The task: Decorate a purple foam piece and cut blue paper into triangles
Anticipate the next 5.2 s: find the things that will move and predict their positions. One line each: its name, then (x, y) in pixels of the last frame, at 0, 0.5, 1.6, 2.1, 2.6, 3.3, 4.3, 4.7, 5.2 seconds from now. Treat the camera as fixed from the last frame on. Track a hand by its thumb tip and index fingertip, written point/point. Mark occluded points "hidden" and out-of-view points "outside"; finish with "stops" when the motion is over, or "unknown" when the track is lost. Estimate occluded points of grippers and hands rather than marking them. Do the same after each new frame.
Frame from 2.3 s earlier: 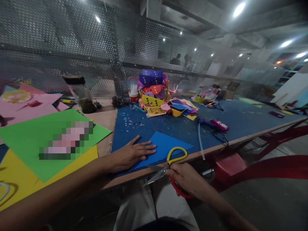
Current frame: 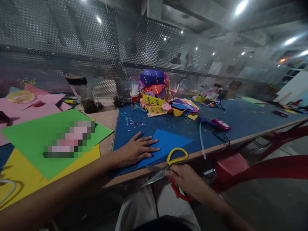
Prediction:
scissors with yellow and red handles: (168, 169) (164, 168) (162, 168) (163, 170) (161, 169) (193, 159) (164, 125) (153, 124) (151, 126)
right hand: (166, 170)/(174, 182) (163, 169)/(171, 180) (162, 171)/(171, 180) (161, 172)/(171, 181) (160, 172)/(169, 182) (189, 158)/(192, 171) (159, 120)/(158, 129) (151, 127)/(149, 131) (160, 128)/(158, 122)

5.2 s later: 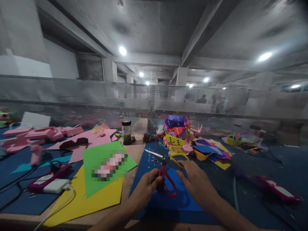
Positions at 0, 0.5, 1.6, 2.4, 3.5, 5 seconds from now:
scissors with yellow and red handles: (167, 167) (160, 160) hidden (157, 152) stops
blue paper triangle: (171, 200) (171, 200) (171, 200) (169, 185) (175, 189) (150, 158)
blue paper triangle: hidden hidden hidden (184, 193) (188, 196) (177, 193)
left hand: (166, 175)/(163, 182) (158, 164)/(158, 168) unknown
right hand: (178, 171)/(176, 163) (168, 172)/(166, 160) (194, 211)/(186, 188) (193, 208)/(186, 192) (194, 198)/(188, 178) (194, 213)/(189, 206)

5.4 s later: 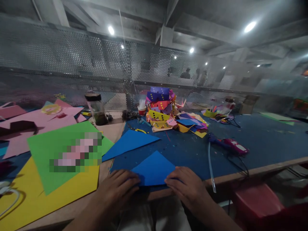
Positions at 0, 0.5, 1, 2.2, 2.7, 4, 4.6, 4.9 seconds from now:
blue paper triangle: (155, 171) (153, 171) (153, 169) (152, 167) (152, 165) (153, 167) stops
left hand: (137, 187)/(141, 182) (137, 187)/(140, 186) (139, 186)/(142, 185) (140, 186)/(146, 185) (136, 187)/(146, 185) (142, 183)/(144, 184) stops
right hand: (172, 184)/(166, 183) (166, 183)/(163, 184) (158, 182)/(156, 184) (153, 182)/(151, 183) (153, 183)/(150, 183) (161, 183)/(159, 183) (163, 180)/(162, 181) (169, 181)/(166, 181)

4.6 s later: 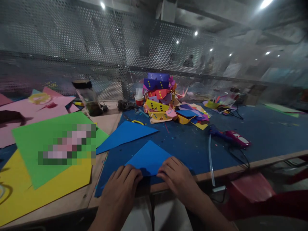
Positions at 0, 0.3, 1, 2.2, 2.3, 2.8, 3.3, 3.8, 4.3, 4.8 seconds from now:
left hand: (139, 175)/(140, 178) (139, 176)/(140, 179) (138, 176)/(139, 180) (147, 172)/(148, 177) (147, 173)/(148, 177) (147, 172)/(148, 177) (147, 172)/(148, 177) (148, 171)/(149, 176) (133, 179)/(136, 181) (124, 182)/(128, 183)
right hand: (160, 174)/(159, 175) (166, 175)/(163, 175) (172, 171)/(169, 173) (169, 172)/(167, 173) (170, 172)/(168, 173) (183, 170)/(181, 170) (180, 172)/(178, 170) (163, 174)/(161, 174) (154, 177)/(154, 176) (146, 177)/(146, 178)

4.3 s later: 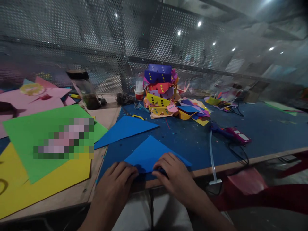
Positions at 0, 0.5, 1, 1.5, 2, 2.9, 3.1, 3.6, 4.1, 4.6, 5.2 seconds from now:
left hand: (133, 174)/(136, 176) (123, 177)/(127, 178) (118, 180)/(121, 179) (116, 179)/(120, 178) (111, 180)/(115, 179) (113, 177)/(114, 177) (113, 177)/(114, 177) (111, 177)/(113, 177) (133, 179)/(135, 175) (140, 170)/(140, 173) (142, 169)/(139, 173)
right hand: (154, 172)/(154, 171) (147, 172)/(146, 173) (138, 174)/(138, 175) (131, 176)/(133, 175) (128, 175)/(130, 175) (139, 174)/(138, 174) (143, 173)/(142, 173) (162, 168)/(161, 169) (166, 167)/(164, 170) (153, 169)/(155, 171) (153, 167)/(155, 169)

